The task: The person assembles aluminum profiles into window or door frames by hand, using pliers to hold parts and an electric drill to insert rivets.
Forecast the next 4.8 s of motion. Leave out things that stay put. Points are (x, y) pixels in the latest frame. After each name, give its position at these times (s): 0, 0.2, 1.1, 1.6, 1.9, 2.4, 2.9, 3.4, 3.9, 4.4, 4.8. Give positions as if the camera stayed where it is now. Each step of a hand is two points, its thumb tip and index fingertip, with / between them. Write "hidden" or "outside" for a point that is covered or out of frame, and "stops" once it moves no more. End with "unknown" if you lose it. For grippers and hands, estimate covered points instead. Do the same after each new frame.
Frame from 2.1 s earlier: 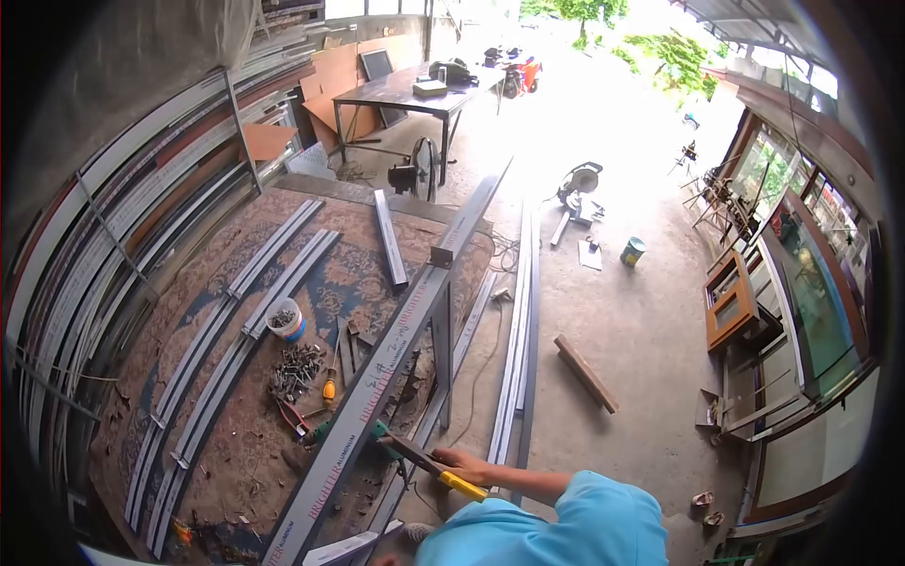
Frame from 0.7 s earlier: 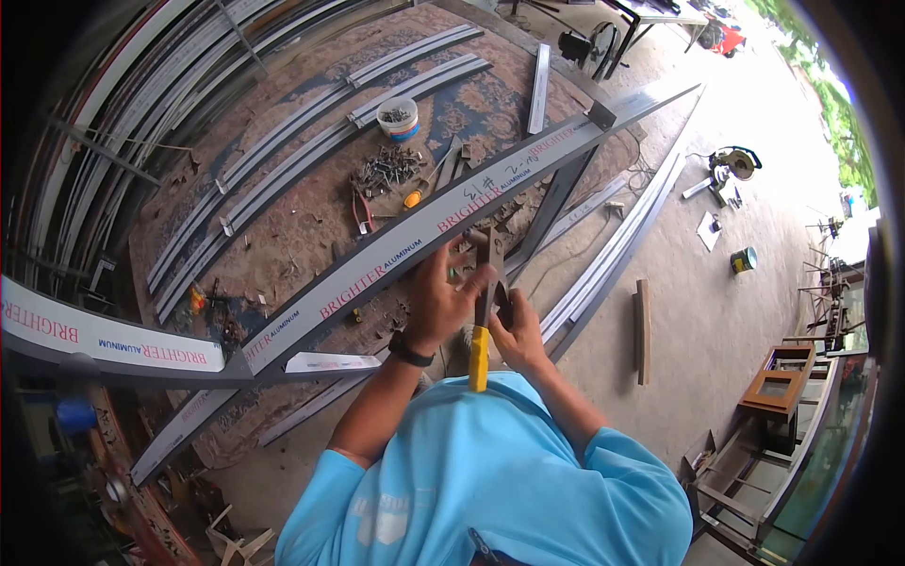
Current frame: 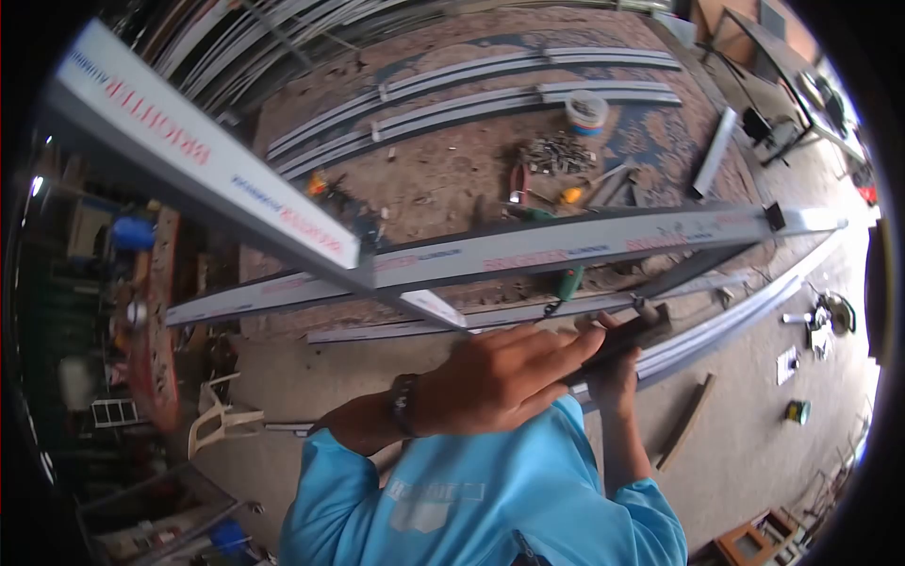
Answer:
yellow-handled rivet pliers: (615, 347) (564, 343) (470, 329) (466, 323) (465, 322) (453, 324) (454, 314) (458, 314) (459, 309) (539, 336) (527, 308)
left hand: (555, 386)/(592, 336) (372, 356)/(352, 332) (359, 306)/(357, 269) (369, 397)/(378, 348) (465, 409)/(502, 413) (441, 398)/(506, 410) (447, 386)/(519, 377) (458, 387)/(513, 387) (472, 392)/(473, 409) (515, 371)/(507, 358) (545, 315)/(546, 315)
right hand: (634, 350)/(598, 316) (572, 347)/(547, 320) (424, 321)/(425, 313) (416, 319)/(419, 335) (388, 327)/(408, 345) (429, 359)/(457, 339) (492, 355)/(496, 323) (504, 353)/(510, 331) (443, 369)/(452, 344) (559, 327)/(563, 313) (569, 317)/(560, 298)

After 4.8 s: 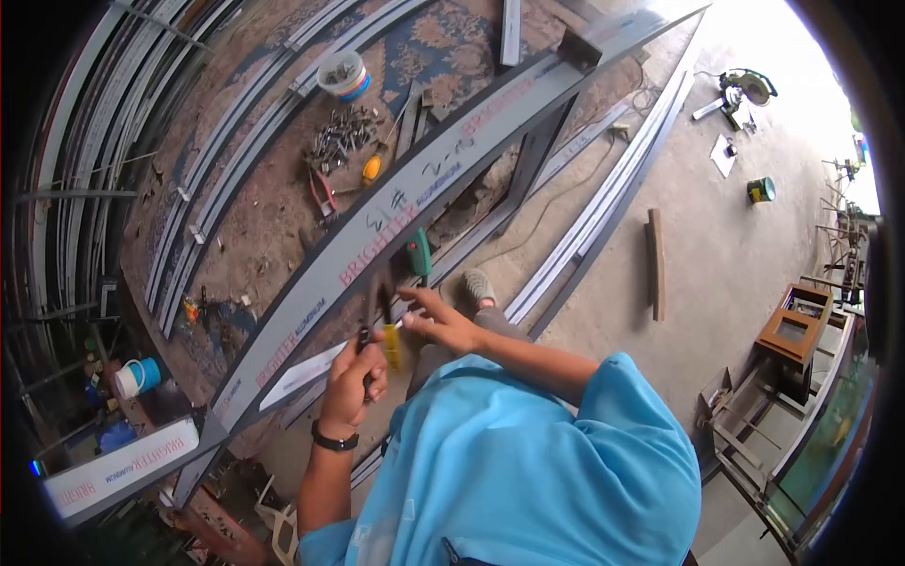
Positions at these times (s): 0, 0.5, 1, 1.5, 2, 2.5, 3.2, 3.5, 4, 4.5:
yellow-handled rivet pliers: (379, 323) (294, 264) stops
short aluminum profile: (511, 28) (511, 28) (511, 28) (510, 13) (533, 0) outside outside outside outside outside
flat metal file: hidden (308, 241) (308, 241) (301, 239) hidden hidden (494, 50) (462, 66) (490, 35) (482, 60)
left hand: (372, 346)/(380, 337) (381, 266)/(366, 258) (388, 157)/(370, 142) (322, 248)/(304, 256) (327, 283)/(322, 288) (460, 230)/(449, 231) (492, 65)/(484, 78) (474, 74)/(473, 95) (487, 52)/(487, 72) (476, 69)/(494, 91)
right hand: (407, 319)/(401, 293) (569, 205)/(571, 207) (509, 75)/(540, 67) (493, 70)/(530, 62) (528, 54)/(523, 63) (510, 32)/(495, 52) (504, 19)/(498, 32) (508, 16)/(502, 28) (498, 16)/(488, 26) (499, 16)/(487, 25)

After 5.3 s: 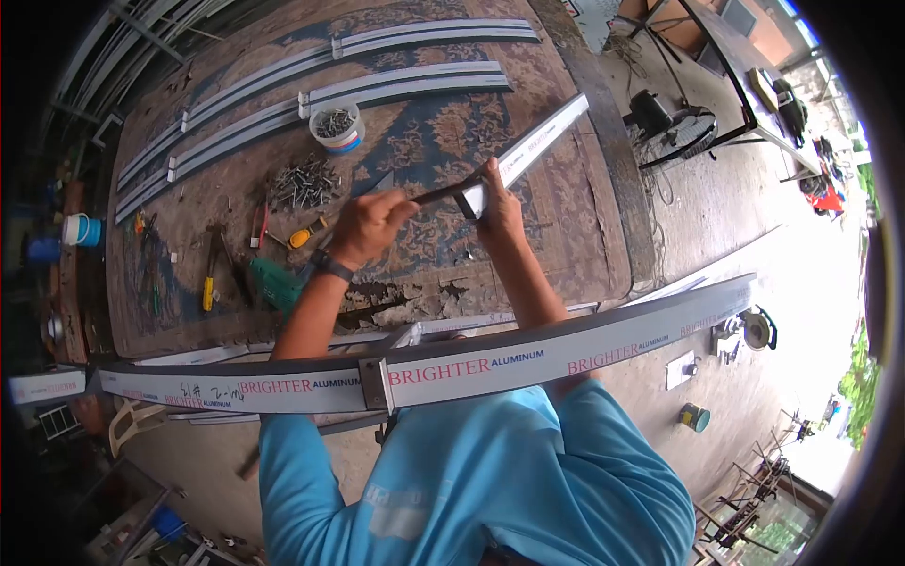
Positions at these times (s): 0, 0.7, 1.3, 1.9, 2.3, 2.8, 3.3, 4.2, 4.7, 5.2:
short aluminum profile: (527, 151) (588, 107) (509, 158) (482, 188) (472, 188) (484, 175) (480, 181) (501, 186) (487, 197) (511, 185)
flat metal file: (438, 194) (353, 187) (380, 166) (381, 214) (384, 212) (369, 219) (355, 226) (417, 241) (415, 191) (454, 192)
left hand: (424, 208)/(403, 213) (337, 215)/(339, 227) (361, 213)/(372, 211) (365, 274)/(367, 239) (358, 265)/(367, 237) (346, 307)/(355, 282) (342, 265)/(350, 238) (367, 272)/(390, 250) (419, 265)/(397, 229) (428, 270)/(410, 234)
right hand: (495, 161)/(478, 172) (489, 169)/(500, 161) (478, 169)/(478, 131) (434, 210)/(433, 194) (426, 209)/(431, 189) (430, 203)/(431, 179) (435, 232)/(423, 204) (451, 236)/(433, 222) (425, 245)/(409, 222) (444, 215)/(440, 206)

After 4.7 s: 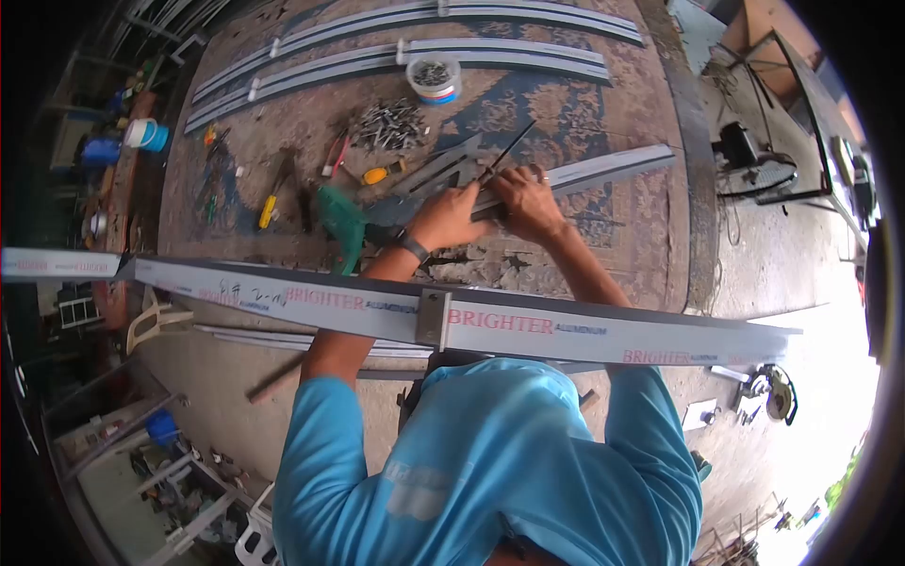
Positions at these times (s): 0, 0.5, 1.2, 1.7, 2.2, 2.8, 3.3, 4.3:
short aluminum profile: (573, 177) (600, 171) (632, 103) (623, 103) (608, 100) (615, 104) (627, 108) (558, 157)
flat metal file: (505, 153) (543, 163) stops
left hand: (492, 225)/(478, 186) (502, 231)/(492, 190) (513, 212)/(516, 205) (505, 211)/(513, 204) (511, 189)/(514, 177) (522, 210)/(527, 197) (533, 227)/(539, 211) (479, 117)/(506, 122)
right hand: (502, 209)/(492, 182) (529, 182)/(526, 174) (560, 146)/(569, 127) (563, 138)/(563, 131) (564, 137)/(550, 155) (570, 145)/(556, 155) (584, 154)/(564, 159) (554, 186)/(554, 177)

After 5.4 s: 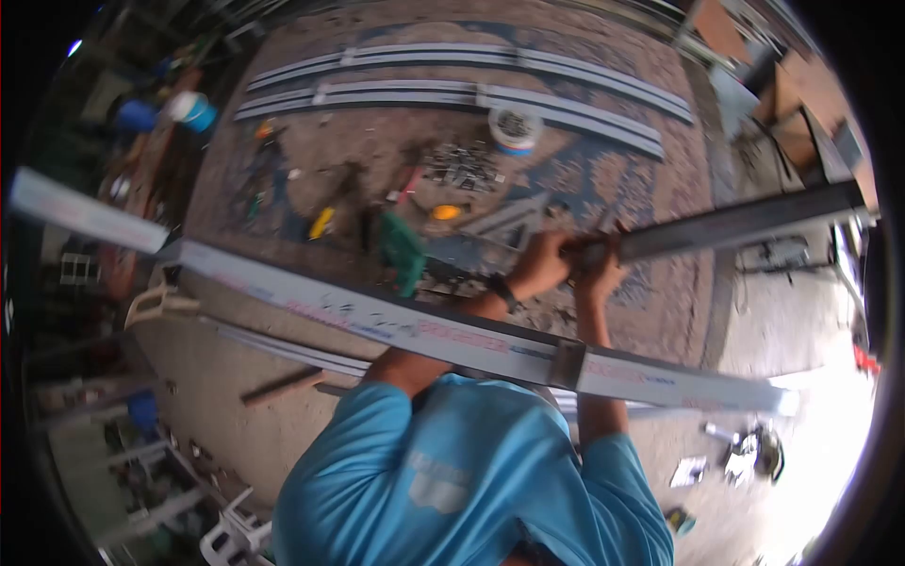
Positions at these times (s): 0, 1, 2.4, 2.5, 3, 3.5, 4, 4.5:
short aluminum profile: (714, 229) (705, 175) (686, 156) (696, 156) (686, 163) (688, 248) outside (758, 415)
left hand: (577, 254)/(579, 246) (551, 250)/(547, 246) (562, 251)/(558, 253) (567, 262)/(562, 251) (567, 257)/(567, 264) (493, 270)/(492, 261) (437, 280)/(434, 259) (413, 478)/(428, 462)
right hand: (611, 234)/(615, 220) (581, 229)/(592, 215) (604, 238)/(588, 224) (612, 235)/(589, 226) (590, 247)/(581, 239) (627, 320)/(610, 310) (651, 557)/(684, 506) (580, 410)/(595, 356)

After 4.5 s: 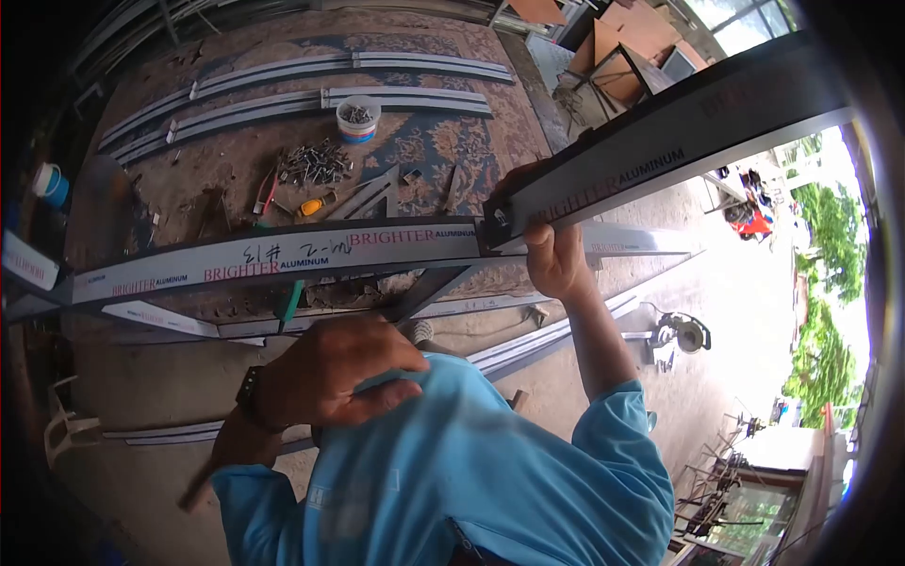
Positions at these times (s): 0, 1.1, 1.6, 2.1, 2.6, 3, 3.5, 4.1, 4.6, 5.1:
short aluminum profile: (651, 153) (586, 95) (640, 102) (614, 124) (569, 185) (585, 165) (470, 124) (307, 71) (315, 76) (366, 102)
green electric drill: (293, 297) (293, 297) (293, 297) (344, 298) (479, 330) (574, 291) (639, 315) (622, 249) (612, 234) (599, 234)
left hand: (413, 394)/(419, 362) (659, 139)/(599, 118) (664, 213)/(624, 94) (638, 199)/(628, 137) (615, 203)/(574, 104) (579, 238)/(570, 133) (522, 265)/(506, 199) (479, 279)/(458, 217) (485, 271)/(464, 216) (484, 276)/(472, 209)
right hand: (528, 222)/(514, 192) (571, 268)/(590, 198) (327, 285)/(335, 277) (296, 289)/(308, 271) (397, 369)/(394, 324) (506, 363)/(508, 325) (651, 345)/(646, 301) (669, 265)/(631, 239) (656, 245)/(620, 228) (652, 236)/(618, 223)

